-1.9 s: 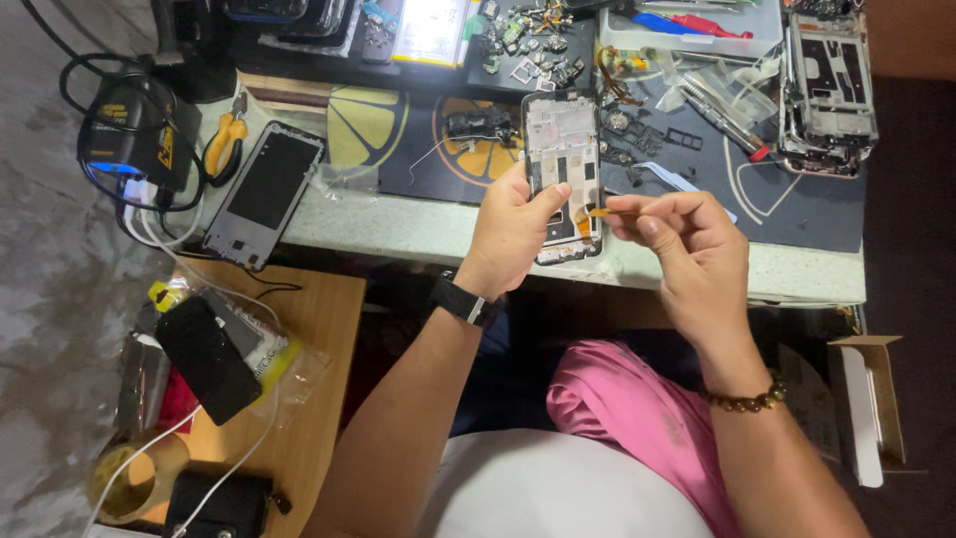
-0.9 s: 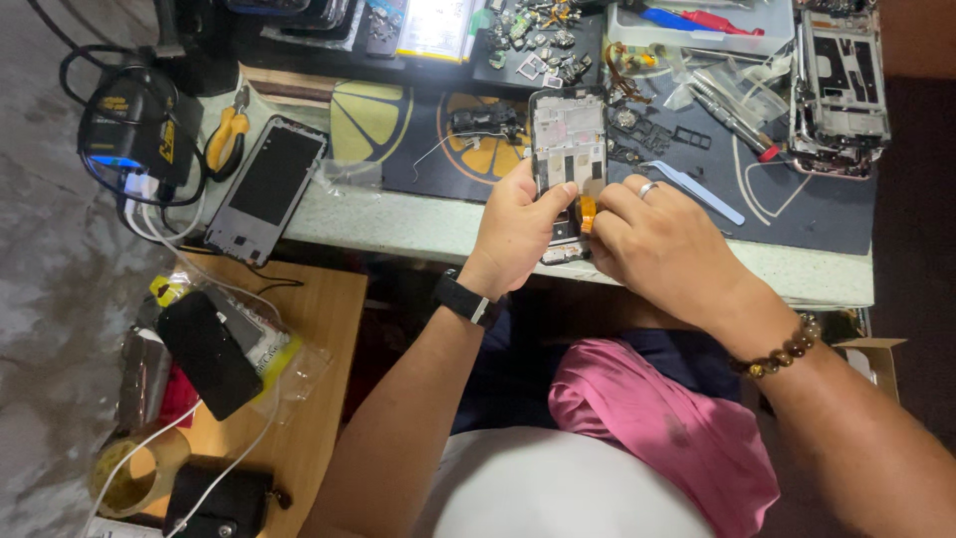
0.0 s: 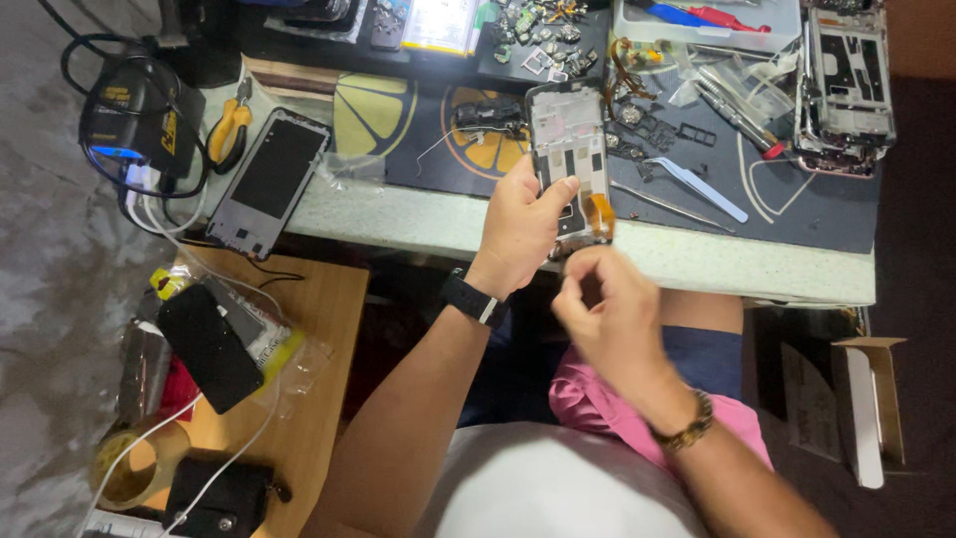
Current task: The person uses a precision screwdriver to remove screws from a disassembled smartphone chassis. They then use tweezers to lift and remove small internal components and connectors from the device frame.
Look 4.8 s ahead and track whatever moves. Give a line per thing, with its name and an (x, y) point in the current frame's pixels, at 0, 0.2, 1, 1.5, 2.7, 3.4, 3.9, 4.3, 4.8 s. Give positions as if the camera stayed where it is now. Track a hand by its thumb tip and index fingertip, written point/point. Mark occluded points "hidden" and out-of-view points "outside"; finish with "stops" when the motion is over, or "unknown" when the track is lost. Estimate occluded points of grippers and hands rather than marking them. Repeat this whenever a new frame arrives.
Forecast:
orange flex cable: (599, 214) (598, 208) (594, 215) (599, 213) (681, 270) (658, 64) (648, 69) stops
thin black antenna wire: (560, 279) (522, 321) hidden hidden hidden hidden hidden hidden hidden
right hand: (564, 282)/(571, 276) (546, 345)/(550, 337) (869, 99)/(861, 97) (718, 193)/(711, 186) (681, 254)/(695, 234) (674, 28)/(679, 26) (629, 215)/(628, 196) (619, 227)/(627, 203) (623, 230)/(628, 206)

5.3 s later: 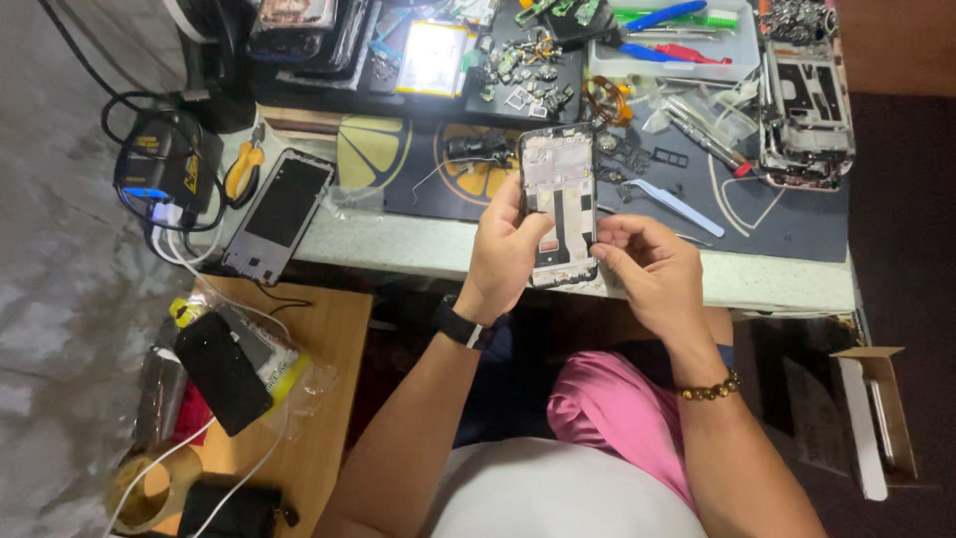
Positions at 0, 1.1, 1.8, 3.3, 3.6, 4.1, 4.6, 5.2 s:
smartphone chassis: (560, 206) (564, 206) (547, 193) (544, 238) (543, 238) (551, 234) (556, 224) (557, 243)
silver precision knife: (704, 126) (704, 126) (704, 126) (720, 113) (729, 143) (726, 211) (704, 224) (714, 230)
left hand: (550, 216)/(555, 170) (551, 215)/(542, 166) (540, 242)/(545, 183) (534, 270)/(539, 240) (533, 270)/(538, 240) (548, 235)/(548, 218) (547, 224)/(549, 211) (551, 248)/(539, 235)
right hand: (598, 249)/(602, 227) (558, 293)/(576, 233) (654, 224)/(659, 209) (731, 136)/(735, 126) (727, 148)/(734, 124) (753, 199)/(720, 198) (676, 228)/(687, 218) (678, 225)/(682, 226)

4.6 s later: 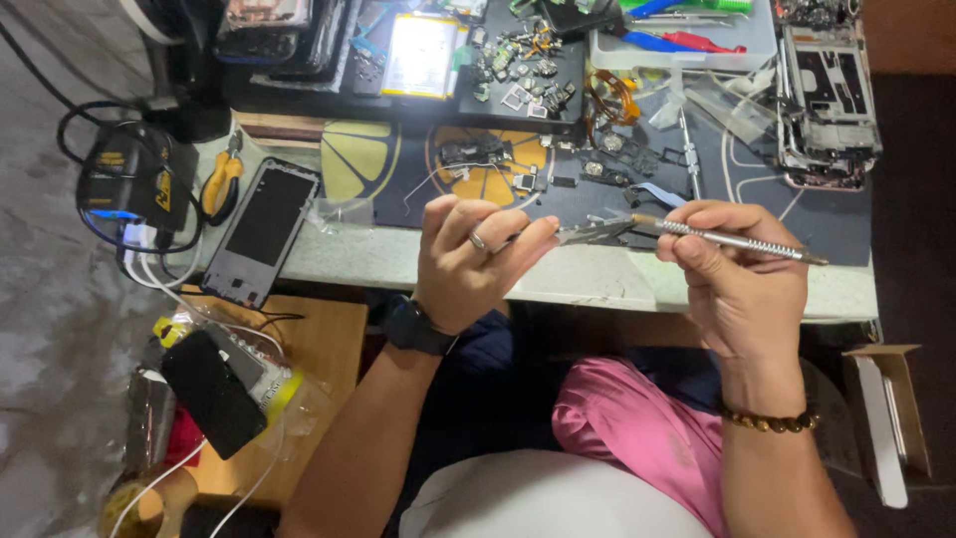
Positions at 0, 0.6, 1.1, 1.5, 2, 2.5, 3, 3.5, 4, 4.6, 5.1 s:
smartphone chassis: (560, 235) (560, 254) (563, 256) (563, 257) (564, 260) (566, 270) (560, 279) (556, 268) stops
silver precision knife: (720, 238) (732, 244) (715, 263) (733, 268) (735, 271) (719, 312) (713, 306) (679, 295) (620, 290) (600, 275) (672, 101)
left hand: (551, 239)/(554, 228) (555, 263)/(543, 251) (557, 267)/(540, 260) (558, 270)/(541, 260) (559, 270)/(540, 263) (557, 302)/(545, 288) (555, 317)/(548, 297) (557, 306)/(537, 276) (446, 155)/(458, 146) (568, 313)/(551, 289) (558, 315)/(553, 292)
right hand: (689, 242)/(702, 230) (693, 240)/(697, 239) (682, 253)/(693, 260) (683, 256)/(692, 262) (687, 259)/(696, 265) (676, 304)/(672, 302) (680, 298)/(674, 291) (650, 288)/(640, 289) (609, 304)/(610, 295) (594, 292)/(592, 291) (635, 130)/(635, 133)

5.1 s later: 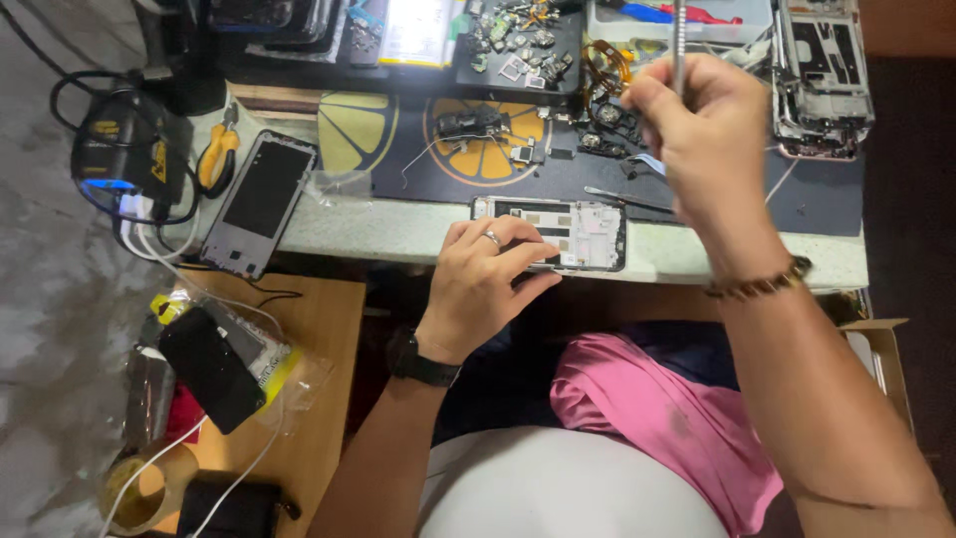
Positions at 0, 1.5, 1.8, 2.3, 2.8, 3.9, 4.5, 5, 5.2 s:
smartphone chassis: (548, 235) (571, 240) (577, 240) (577, 240) (580, 241) (573, 233) (564, 201) stops
silver precision knife: (680, 52) (703, 259) (702, 265) (701, 265) (703, 268) (691, 304) (688, 268) (667, 277) (639, 288)
left hand: (557, 280)/(552, 256) (561, 281)/(572, 235) (562, 283)/(574, 234) (561, 282)/(576, 233) (562, 280)/(577, 232) (566, 273)/(573, 225) (558, 242)/(567, 197) stops
right hand: (639, 86)/(639, 89) (663, 255)/(670, 245) (646, 269)/(652, 254) (643, 273)/(651, 260) (643, 272)/(650, 262) (630, 282)/(637, 274) (633, 254)/(637, 245) (616, 255)/(622, 242) (603, 258)/(614, 246)

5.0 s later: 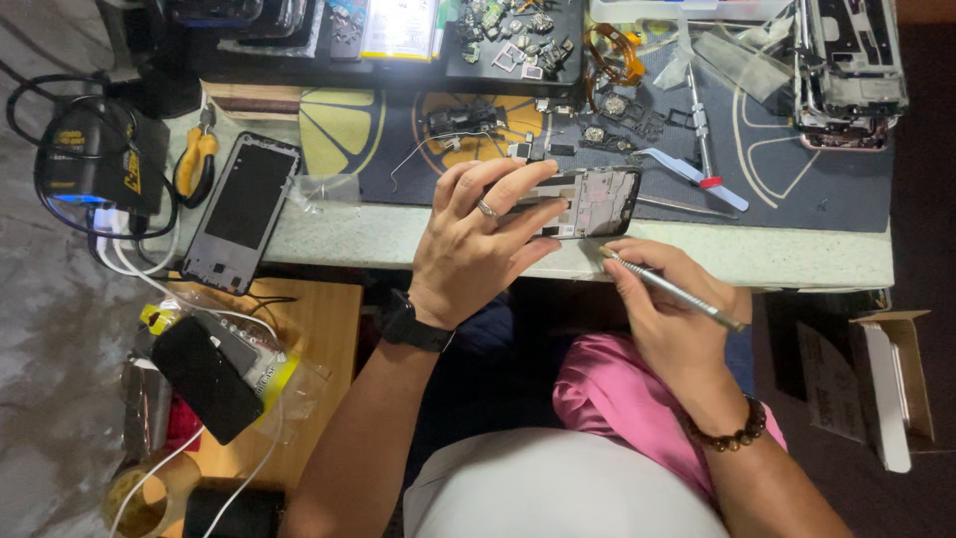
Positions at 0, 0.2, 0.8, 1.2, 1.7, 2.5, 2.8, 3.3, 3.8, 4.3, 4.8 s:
silver precision knife: (666, 287) (635, 301) (682, 255) (679, 262) (665, 276) (628, 311) (659, 283) (670, 262) (604, 235) (597, 264) (581, 296)
right hand: (612, 263)/(619, 249) (597, 267)/(609, 256) (630, 245)/(633, 240) (632, 254)/(641, 244) (617, 254)/(626, 251) (592, 270)/(600, 265) (611, 258)/(618, 257) (619, 253)/(625, 247) (592, 247)/(587, 226) (598, 243)/(592, 235) (605, 261)/(593, 242)

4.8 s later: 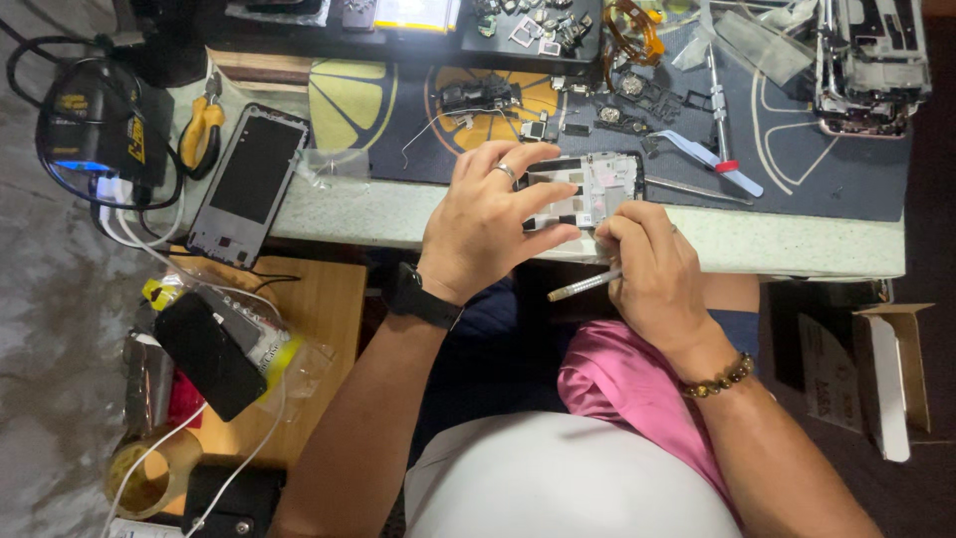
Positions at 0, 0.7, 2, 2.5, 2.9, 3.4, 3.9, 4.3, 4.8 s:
silver precision knife: (595, 281) (621, 282) (594, 297) (591, 318) (608, 331) (616, 332) (697, 240) (685, 239) (680, 258)
left hand: (569, 232)/(570, 191) (569, 234)/(569, 190) (571, 209)/(570, 193) (571, 208)/(570, 192) (562, 211)/(565, 201) (589, 270)/(597, 237) (576, 259)/(588, 239) (579, 250)/(590, 249) (586, 246)/(595, 255)
right hand: (619, 247)/(609, 226) (603, 242)/(621, 222) (591, 257)/(603, 253) (584, 277)/(598, 269) (614, 274)/(614, 257) (614, 271)/(616, 258) (626, 245)/(617, 257) (622, 253)/(612, 260) (629, 266)/(614, 228)

